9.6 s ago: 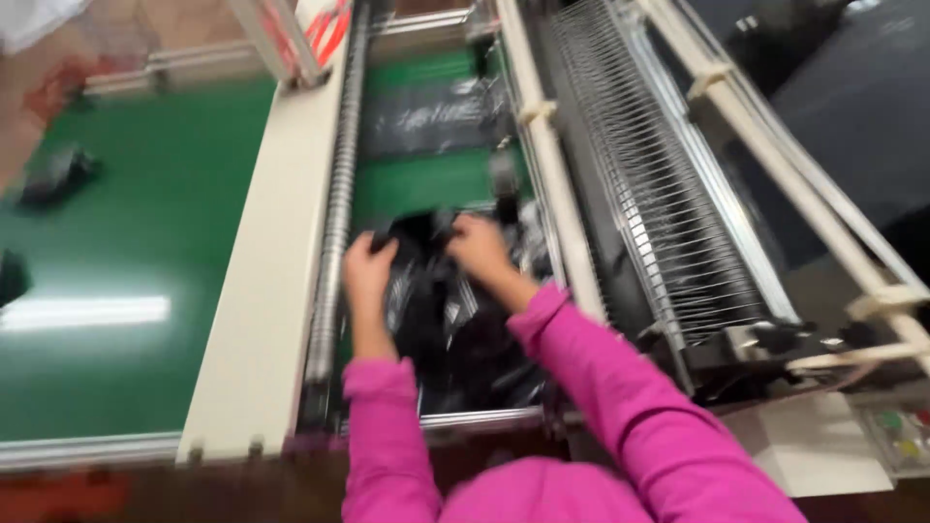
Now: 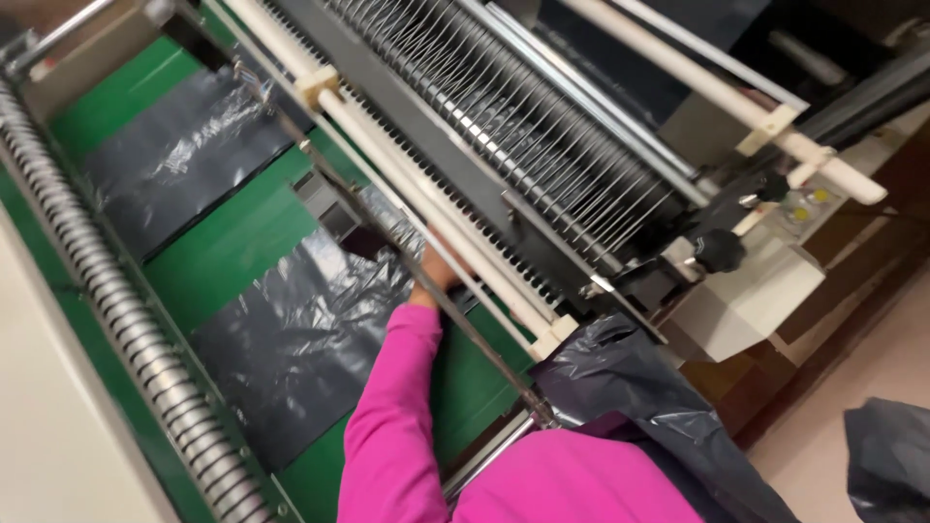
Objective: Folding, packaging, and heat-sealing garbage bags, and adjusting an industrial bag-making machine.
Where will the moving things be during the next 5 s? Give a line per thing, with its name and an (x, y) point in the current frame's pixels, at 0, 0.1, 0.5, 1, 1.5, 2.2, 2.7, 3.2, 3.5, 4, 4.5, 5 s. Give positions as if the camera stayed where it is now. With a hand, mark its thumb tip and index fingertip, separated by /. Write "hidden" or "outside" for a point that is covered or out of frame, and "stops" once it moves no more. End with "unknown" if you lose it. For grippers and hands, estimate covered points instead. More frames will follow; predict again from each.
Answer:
crumpled black plastic bag: hidden hidden hidden outside outside outside (910, 217) (897, 227) (898, 237) (833, 252) (831, 242) outside
left hand: (479, 249)/(471, 229) (461, 246)/(453, 231) (256, 337)/(267, 323) (916, 473)/(873, 353) outside outside outside (424, 495)/(429, 485) (399, 454)/(387, 451) (412, 421)/(374, 406) (398, 423)/(377, 417) (391, 421)/(361, 410)

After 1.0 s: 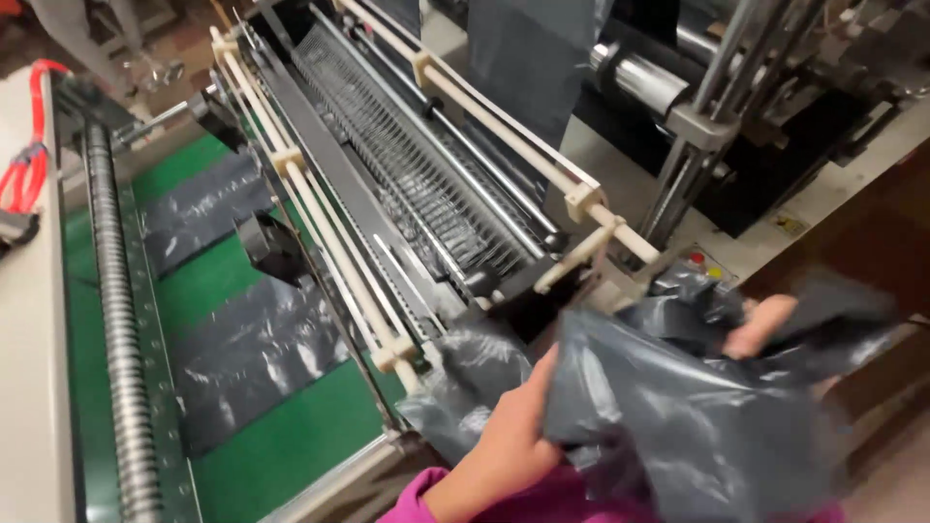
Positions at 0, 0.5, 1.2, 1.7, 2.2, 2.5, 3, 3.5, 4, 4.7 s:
crumpled black plastic bag: (683, 407) (739, 412) (761, 329) (775, 289) (769, 298) (786, 312) (741, 326) (742, 318) (825, 312) (399, 401)
left hand: (571, 444)/(554, 345) (741, 441)/(758, 421) (620, 467)/(606, 430) (264, 496)/(281, 479) (252, 448)/(261, 443) (262, 428)/(256, 426) (312, 427)/(283, 408) (293, 421)/(278, 414) (296, 425)/(276, 414) (261, 416)/(246, 420)
right hand: (745, 385)/(767, 336) (662, 479)/(641, 450) (717, 317)/(718, 291) (689, 309)/(675, 282) (685, 306)/(697, 274) (696, 305)/(715, 283) (680, 289)/(684, 286) (708, 302)/(713, 277) (719, 316)/(722, 300) (447, 470)/(443, 461)

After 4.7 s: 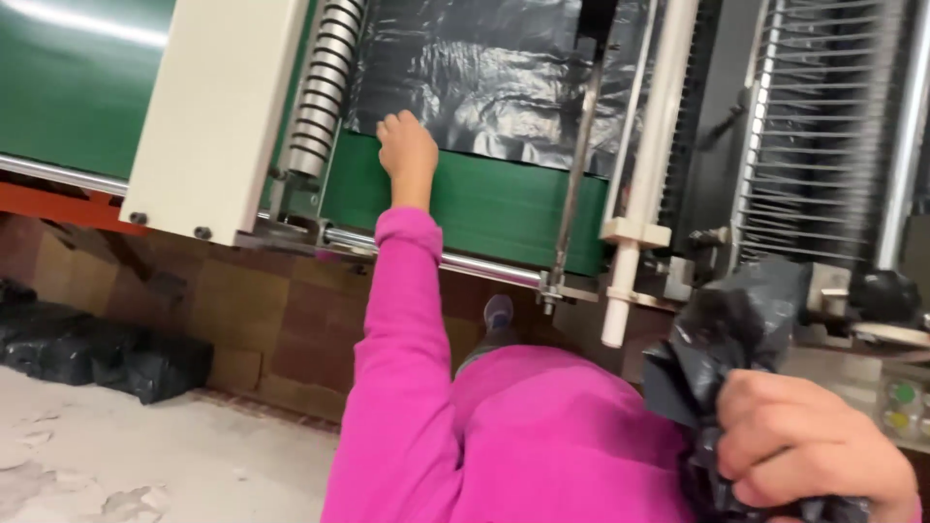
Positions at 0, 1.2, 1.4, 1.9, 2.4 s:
crumpled black plastic bag: (734, 370) (487, 100) (499, 102) (493, 117) (496, 133)
flat black plastic bag: (487, 80) (510, 64) (499, 58) (502, 68) (505, 66)
left hand: (423, 136)/(408, 126) (389, 108)/(390, 109) (392, 121)/(392, 124) (396, 116)/(379, 123) (408, 98)/(406, 105)
right hand: outside/(753, 494) (406, 130)/(408, 117) (412, 129)/(417, 121) (414, 128)/(419, 125) (459, 92)/(460, 89)

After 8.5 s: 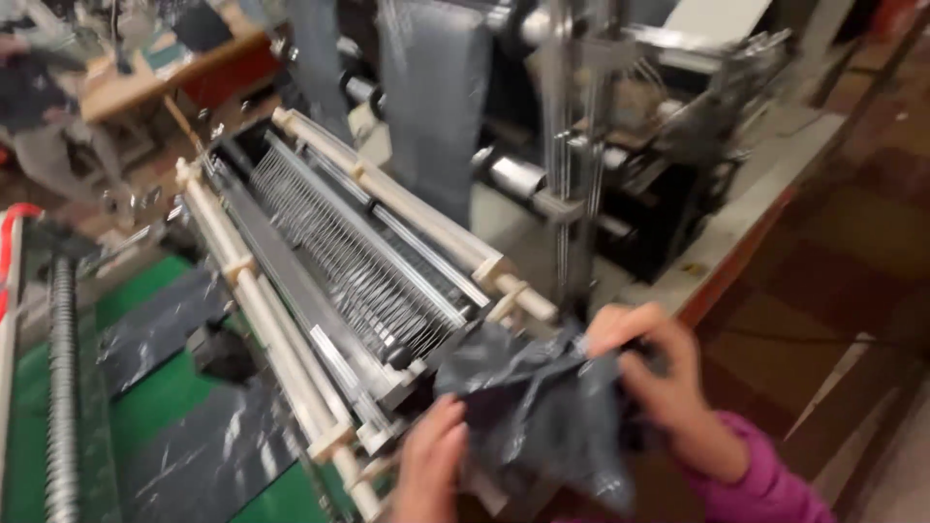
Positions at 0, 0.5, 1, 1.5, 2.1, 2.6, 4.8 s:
crumpled black plastic bag: (545, 407) (727, 384) (843, 375) (885, 338) outside outside outside
right hand: (622, 365)/(611, 346) (754, 424)/(736, 371) (857, 332)/(906, 346) (878, 349)/(897, 345) (929, 157)/outside outside unknown

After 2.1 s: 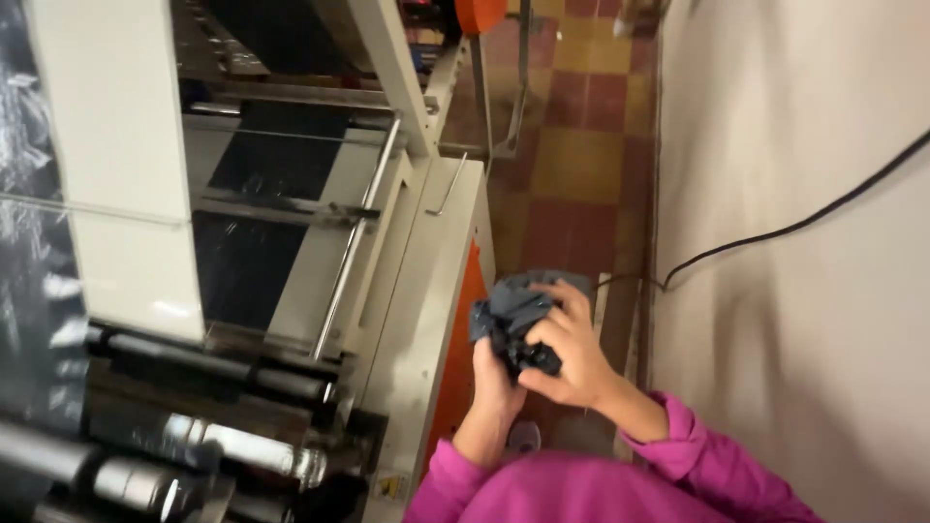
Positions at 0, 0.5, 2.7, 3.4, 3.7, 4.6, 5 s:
crumpled black plastic bag: (523, 320) (625, 59) outside outside outside outside outside
left hand: (480, 322)/(520, 299) (602, 66)/(627, 60) outside outside outside outside outside
right hand: (517, 382)/(537, 349) (621, 29)/(637, 16) unknown

